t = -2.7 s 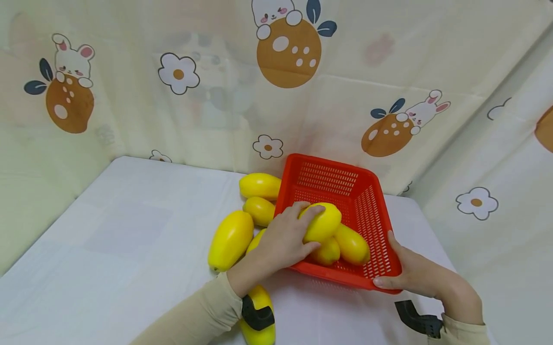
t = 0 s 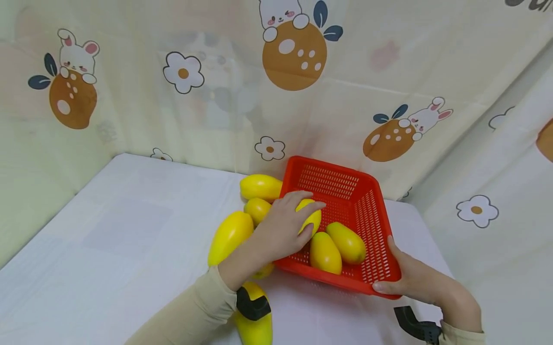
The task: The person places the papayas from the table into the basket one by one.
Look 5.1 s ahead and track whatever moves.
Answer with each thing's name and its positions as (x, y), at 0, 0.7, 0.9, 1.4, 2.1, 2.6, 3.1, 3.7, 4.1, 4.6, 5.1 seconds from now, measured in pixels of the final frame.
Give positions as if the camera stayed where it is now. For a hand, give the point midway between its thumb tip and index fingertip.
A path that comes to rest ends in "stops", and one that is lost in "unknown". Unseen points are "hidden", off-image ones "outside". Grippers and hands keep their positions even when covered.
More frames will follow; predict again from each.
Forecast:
left hand: (325, 214) (261, 175) (260, 179) (263, 187) (275, 199) (281, 210) (280, 214) (280, 218) (278, 218) (280, 217) (279, 211)

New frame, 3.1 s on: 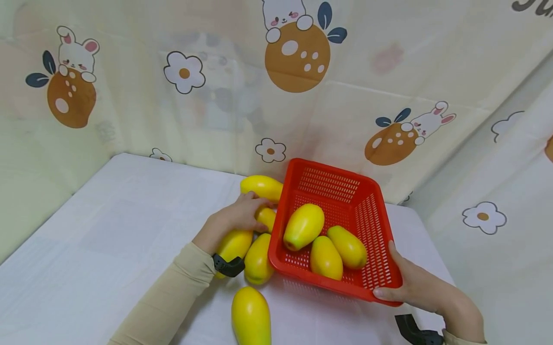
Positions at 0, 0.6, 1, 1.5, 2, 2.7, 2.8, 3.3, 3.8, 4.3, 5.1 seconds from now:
small yellow papaya: (264, 218) (265, 221) (265, 222) (265, 221) (264, 215) (256, 194) (255, 190) (256, 173) (264, 169) (282, 177) (321, 212)
left hand: (280, 217) (280, 221) (278, 221) (281, 220) (279, 213) (269, 195) (268, 190) (268, 173) (275, 169) (293, 178) (330, 216)

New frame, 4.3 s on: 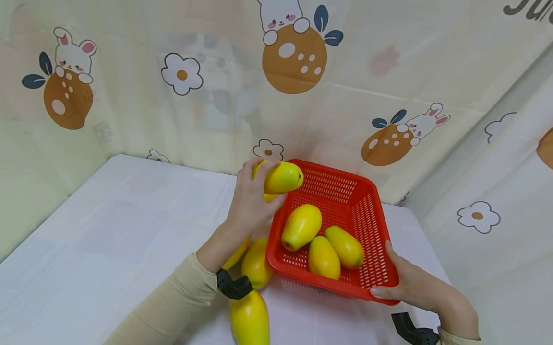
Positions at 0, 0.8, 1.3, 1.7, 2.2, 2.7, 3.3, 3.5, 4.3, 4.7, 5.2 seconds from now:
yellow papaya with green tip: (302, 227) (302, 227) (302, 227) (302, 227) (302, 227) (304, 215) (311, 217) stops
small yellow papaya: (280, 177) (318, 212) (330, 240) (330, 244) (326, 246) (319, 247) (307, 251) (306, 256) (294, 248) stops
left hand: (290, 179) (327, 216) (341, 245) (341, 249) (337, 249) (336, 250) (330, 254) (321, 256) (325, 216) (274, 171) (243, 180)

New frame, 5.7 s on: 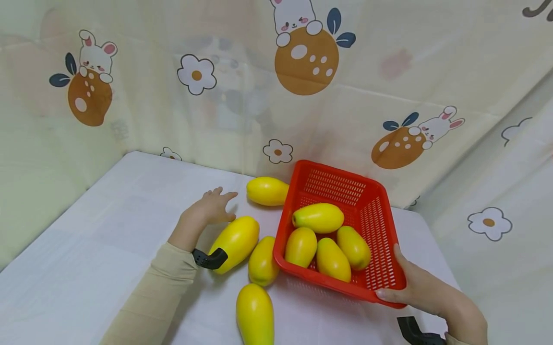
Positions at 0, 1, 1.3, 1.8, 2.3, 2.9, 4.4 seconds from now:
large yellow papaya: (234, 243) (235, 243) (235, 243) (224, 222) (226, 215) (228, 210) (267, 178)
left hand: (246, 204) (271, 224) (270, 231) (256, 204) (251, 211) (252, 203) (285, 179)

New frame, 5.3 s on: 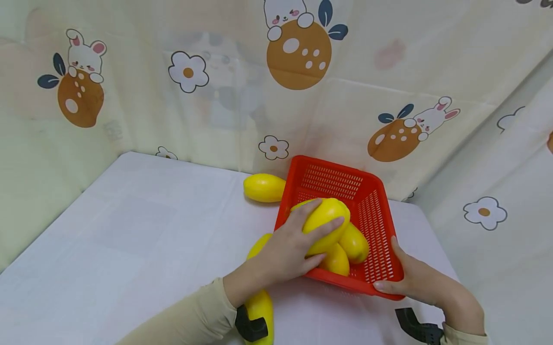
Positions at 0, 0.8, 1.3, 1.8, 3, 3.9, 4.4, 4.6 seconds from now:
yellow papaya with green tip: (302, 207) (302, 207) (313, 191) stops
large yellow papaya: (322, 226) (325, 240) (319, 253) (320, 250) (323, 244) stops
greenish yellow papaya: (259, 248) (259, 248) (259, 248) (259, 248) (259, 248) (256, 262) (245, 242) (247, 244)
yellow papaya: (335, 260) (335, 260) (355, 258) stops
yellow papaya: (354, 243) (354, 243) (350, 219) stops
left hand: (341, 236) (342, 250) (333, 256) (334, 260) (279, 201) (283, 251) (270, 234) (273, 239)

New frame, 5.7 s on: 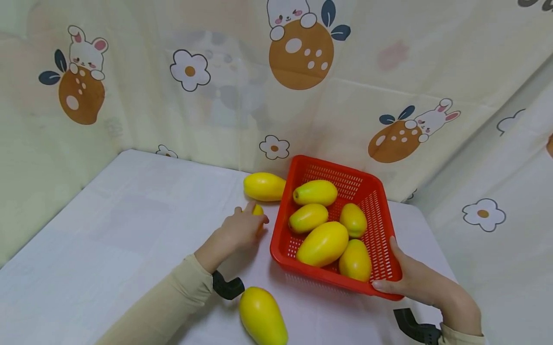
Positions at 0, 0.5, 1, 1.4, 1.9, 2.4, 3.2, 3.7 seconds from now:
greenish yellow papaya: (251, 221) (238, 205) (232, 175) (236, 167) (264, 166) (300, 202) (310, 241) (310, 248)
left hand: (276, 227) (260, 209) (254, 178) (259, 170) (286, 180) (312, 218) (318, 249) (314, 249)

